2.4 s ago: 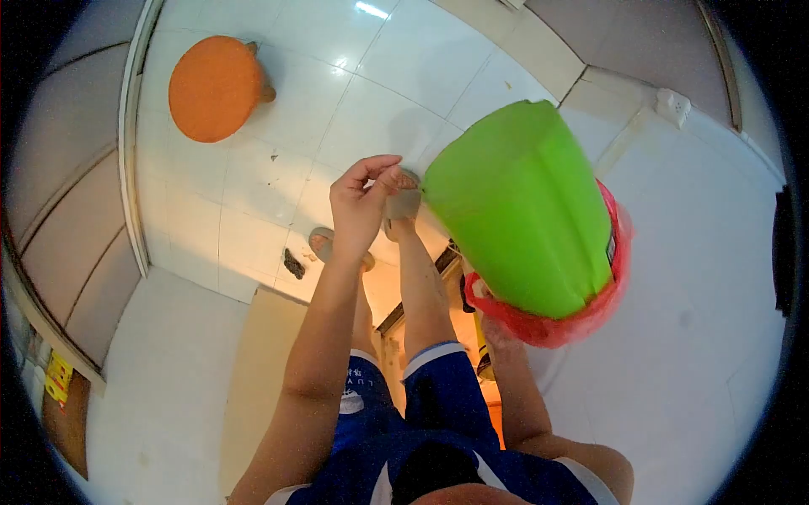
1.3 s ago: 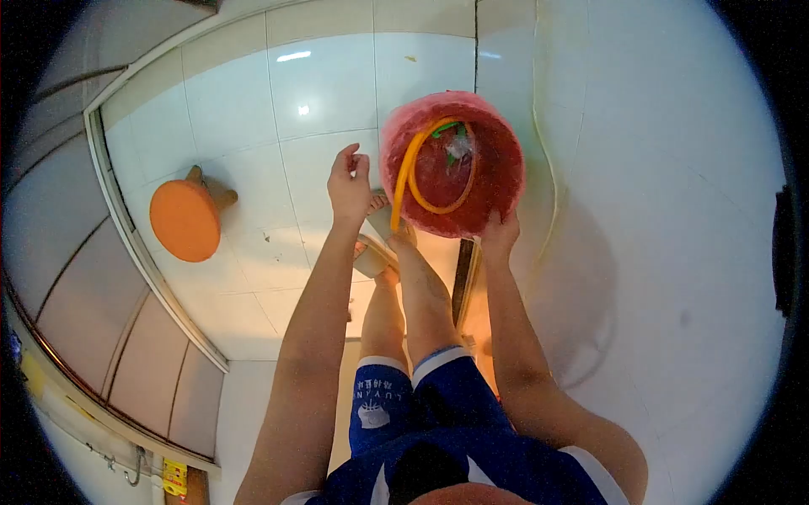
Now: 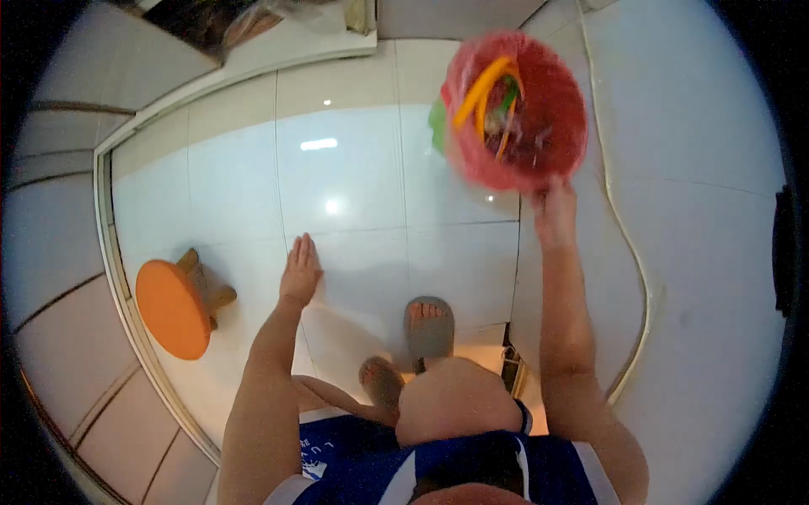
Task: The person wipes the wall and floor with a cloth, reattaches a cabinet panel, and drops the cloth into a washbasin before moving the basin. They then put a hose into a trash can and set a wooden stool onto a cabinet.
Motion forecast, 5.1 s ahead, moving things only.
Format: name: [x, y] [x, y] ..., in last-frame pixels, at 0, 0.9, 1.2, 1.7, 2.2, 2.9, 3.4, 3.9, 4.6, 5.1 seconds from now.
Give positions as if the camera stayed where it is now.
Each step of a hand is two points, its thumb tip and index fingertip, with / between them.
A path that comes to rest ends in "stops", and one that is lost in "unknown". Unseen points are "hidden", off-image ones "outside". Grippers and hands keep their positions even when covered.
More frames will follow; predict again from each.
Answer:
green trash can with red liner: [511, 111] [475, 98] stops
orange-topped wooden stool: [177, 307] [177, 307] [177, 307] [172, 318] [115, 444] hidden hidden hidden hidden hidden
left hand: [319, 271]/[313, 243] [310, 280]/[308, 273] [280, 338]/[281, 337] [281, 448]/[274, 441] outside outside unknown
right hand: [551, 172]/[545, 161] [295, 235]/[290, 214] [218, 264]/[217, 248] [177, 312]/[179, 298] [102, 457]/[108, 439] unknown

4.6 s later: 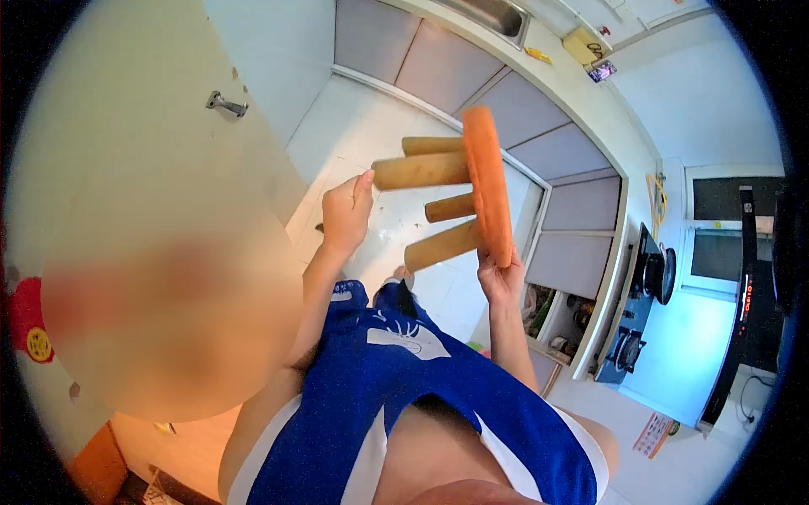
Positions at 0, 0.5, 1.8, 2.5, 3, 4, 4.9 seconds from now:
orange-topped wooden stool: [474, 189] [484, 191] [448, 232] [436, 227] [387, 192] [265, 289] [175, 419]
dark cleaning cloth: [320, 227] [320, 227] [320, 227] [331, 235] [292, 266] [253, 339] [217, 439]
left hand: [367, 173]/[371, 198] [412, 220]/[416, 228] [339, 241]/[332, 230] [332, 240]/[330, 237] [292, 275]/[292, 275] [258, 365]/[254, 355] [219, 445]/[215, 439]
right hand: [510, 238]/[498, 226] [505, 241]/[493, 229] [467, 258]/[460, 254] [458, 253]/[451, 251] [418, 201]/[411, 199] [292, 298]/[288, 289] [161, 414]/[157, 405]

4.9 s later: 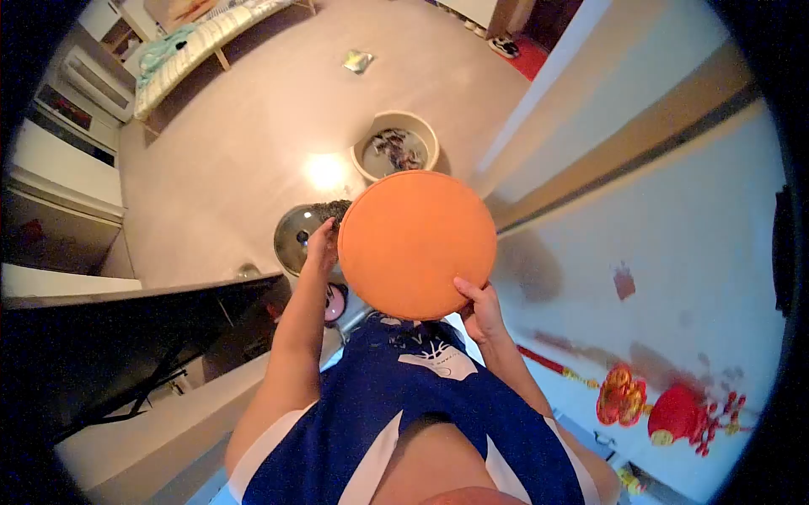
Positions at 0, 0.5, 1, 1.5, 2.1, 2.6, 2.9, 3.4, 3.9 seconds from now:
orange-topped wooden stool: [417, 245] [405, 102] [439, 44] [493, 30] [522, 10] outside outside outside outside
dark cleaning cloth: [332, 211] [345, 137] hidden hidden hidden hidden hidden hidden hidden
left hand: [329, 220]/[337, 217] [359, 147]/[362, 148] [312, 128]/[314, 130] [289, 148]/[293, 150] [334, 97]/[340, 96] [360, 84]/[365, 83] [350, 49]/[355, 51] outside outside
right hand: [458, 280]/[460, 261] [447, 152]/[447, 147] [480, 80]/[489, 89] [526, 61]/[529, 67] [533, 34]/[535, 42] [537, 2]/[539, 9] outside outside outside

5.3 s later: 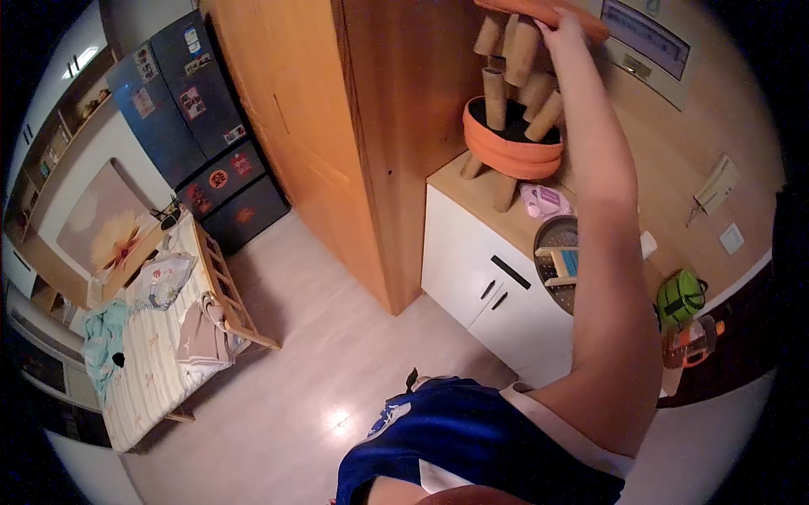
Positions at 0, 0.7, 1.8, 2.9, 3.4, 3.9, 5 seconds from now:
orange-topped wooden stool: [533, 20] [517, 68] [505, 78] hidden hidden hidden hidden
left hand: [316, 480]/[320, 478] [322, 490]/[330, 490] outside outside outside outside unknown
right hand: [551, 10]/[556, 12] [557, 62]/[556, 58] [391, 241]/[389, 244] [418, 425]/[420, 421] outside outside unknown

